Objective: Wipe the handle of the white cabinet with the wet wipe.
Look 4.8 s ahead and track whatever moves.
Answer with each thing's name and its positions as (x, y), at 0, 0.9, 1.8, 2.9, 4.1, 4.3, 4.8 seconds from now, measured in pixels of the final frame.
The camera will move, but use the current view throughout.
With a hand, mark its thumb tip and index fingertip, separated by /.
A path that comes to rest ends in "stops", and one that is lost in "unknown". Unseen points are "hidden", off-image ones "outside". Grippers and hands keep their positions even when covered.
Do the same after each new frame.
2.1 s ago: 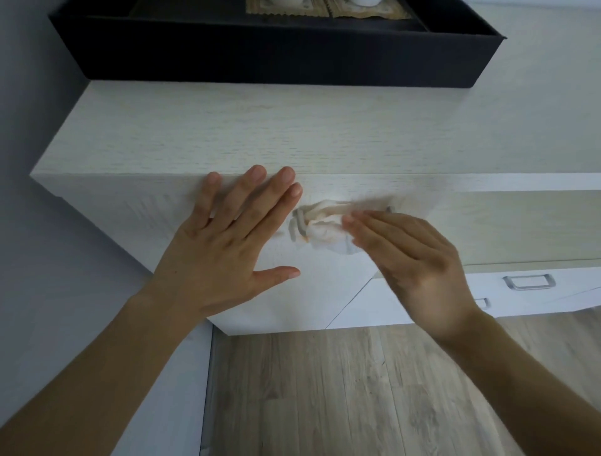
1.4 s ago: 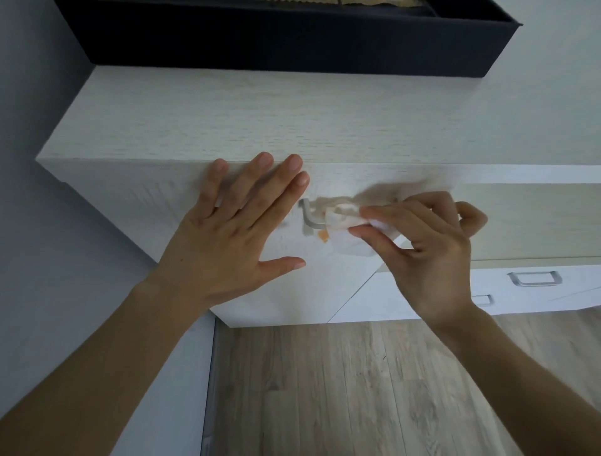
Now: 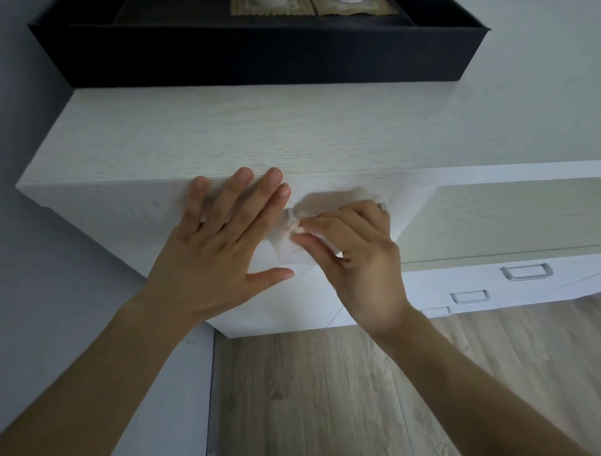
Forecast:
stained white wet wipe: (292, 237) (317, 233) (319, 233) hidden hidden hidden hidden
right hand: (296, 228)/(303, 224) (341, 227)/(341, 220) (343, 229)/(340, 218) unknown

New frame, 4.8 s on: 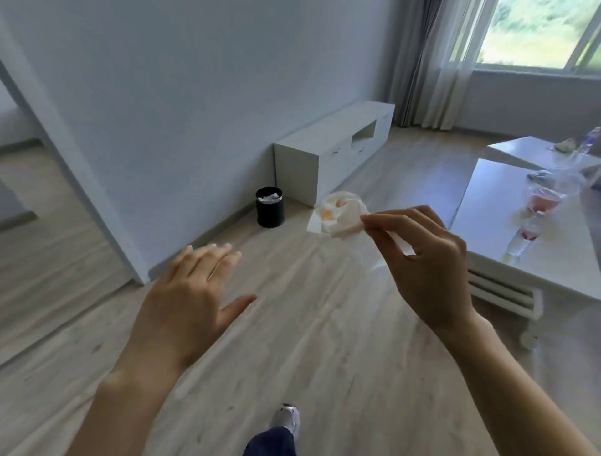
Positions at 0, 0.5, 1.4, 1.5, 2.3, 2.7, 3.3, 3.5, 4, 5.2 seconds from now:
stained white wet wipe: (344, 218) (383, 97) (368, 87) (366, 93) (344, 147) (340, 149) stops
left hand: (254, 291)/(232, 258) (335, 133)/(332, 120) (350, 107)/(341, 110) (350, 110)/(340, 115) (333, 155)/(330, 146) stops
right hand: (368, 229)/(368, 220) (391, 99)/(392, 96) (372, 86)/(371, 85) (369, 92)/(369, 91) (346, 147)/(345, 146) (340, 149)/(340, 147) stops

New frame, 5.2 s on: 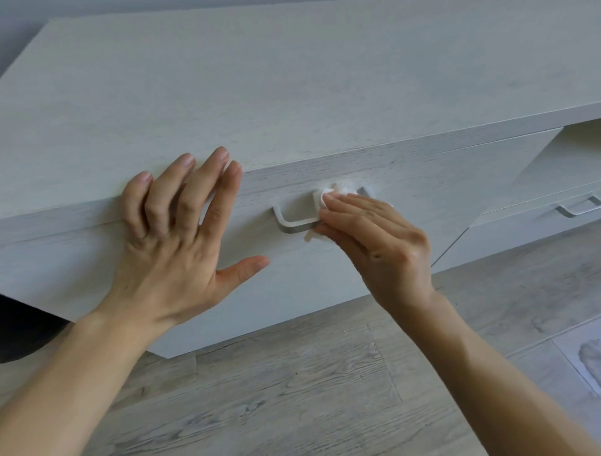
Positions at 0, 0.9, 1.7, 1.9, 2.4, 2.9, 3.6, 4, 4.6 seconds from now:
stained white wet wipe: (329, 202) (321, 205) (328, 204) (293, 201) (288, 207) (291, 201) (305, 207) (302, 207) (398, 183)
left hand: (263, 239)/(226, 152) (265, 241)/(225, 152) (265, 243)/(225, 153) (265, 241)/(226, 151) (265, 243)/(228, 151) (266, 242)/(227, 150) (264, 241)/(225, 149) (268, 244)/(225, 154) (328, 230)/(287, 127)
right hand: (324, 218)/(329, 206) (320, 222)/(324, 206) (328, 216)/(332, 203) (279, 226)/(281, 216) (289, 232)/(287, 219) (286, 231)/(281, 221) (317, 227)/(310, 213) (317, 224)/(308, 211) (432, 211)/(433, 185)

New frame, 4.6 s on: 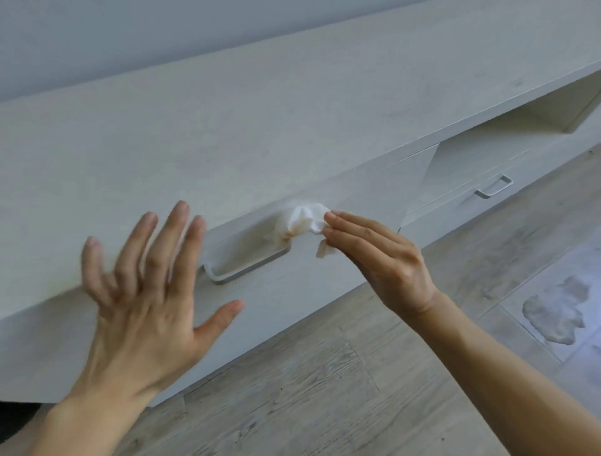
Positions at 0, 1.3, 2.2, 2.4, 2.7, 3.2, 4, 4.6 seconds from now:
stained white wet wipe: (303, 225) (579, 135) (495, 180) (495, 181) (492, 185) (498, 183) stops
left hand: (240, 287)/(188, 211) (535, 177)/(500, 166) (480, 210)/(465, 179) stops
right hand: (336, 241)/(328, 223) (600, 150)/(599, 136) (497, 185)/(495, 176) (496, 183)/(495, 177) (495, 193)/(492, 179) (500, 183)/(497, 176) (495, 184)/(500, 179) (493, 184)/(501, 182)

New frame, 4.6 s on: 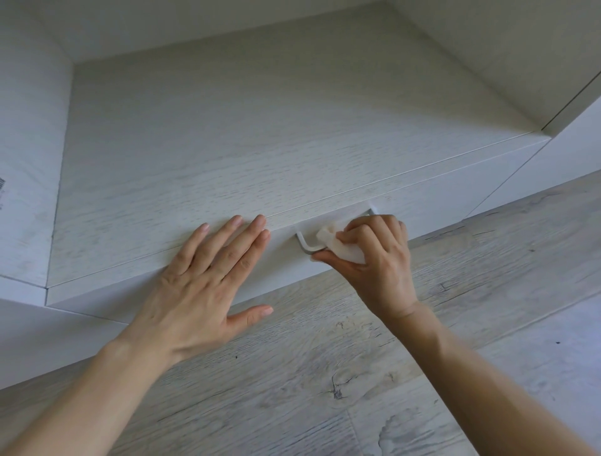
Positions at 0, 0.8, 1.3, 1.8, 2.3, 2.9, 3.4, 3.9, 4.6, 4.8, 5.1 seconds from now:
stained white wet wipe: (339, 245) (332, 245) (321, 251) (323, 253) (329, 254) (308, 261) (312, 260) (319, 249) (303, 244) (340, 238) (376, 224)
right hand: (316, 245)/(346, 239) (344, 238)/(342, 229) (332, 250)/(331, 235) (327, 248)/(330, 232) (329, 243)/(337, 231) (316, 242)/(319, 237) (300, 249)/(323, 249) (311, 245)/(330, 239) (306, 246)/(311, 238) (355, 239)/(355, 224) (401, 231)/(404, 217)

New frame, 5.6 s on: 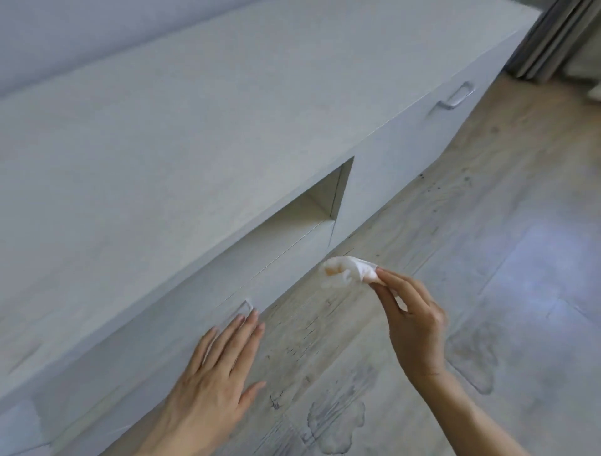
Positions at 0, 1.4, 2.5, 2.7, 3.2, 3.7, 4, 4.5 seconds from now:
stained white wet wipe: (348, 272) (466, 95) (455, 105) (454, 108) (456, 108) (457, 100) (460, 100) (453, 100)
left hand: (265, 362)/(255, 317) (427, 120)/(433, 75) (431, 122)/(435, 74) stops
right hand: (370, 287)/(375, 274) (469, 98)/(464, 93) (455, 102)/(453, 95) (454, 100)/(453, 95) (447, 103)/(455, 101) (458, 99)/(459, 92) (461, 96)/(464, 90) (453, 102)/(454, 97)

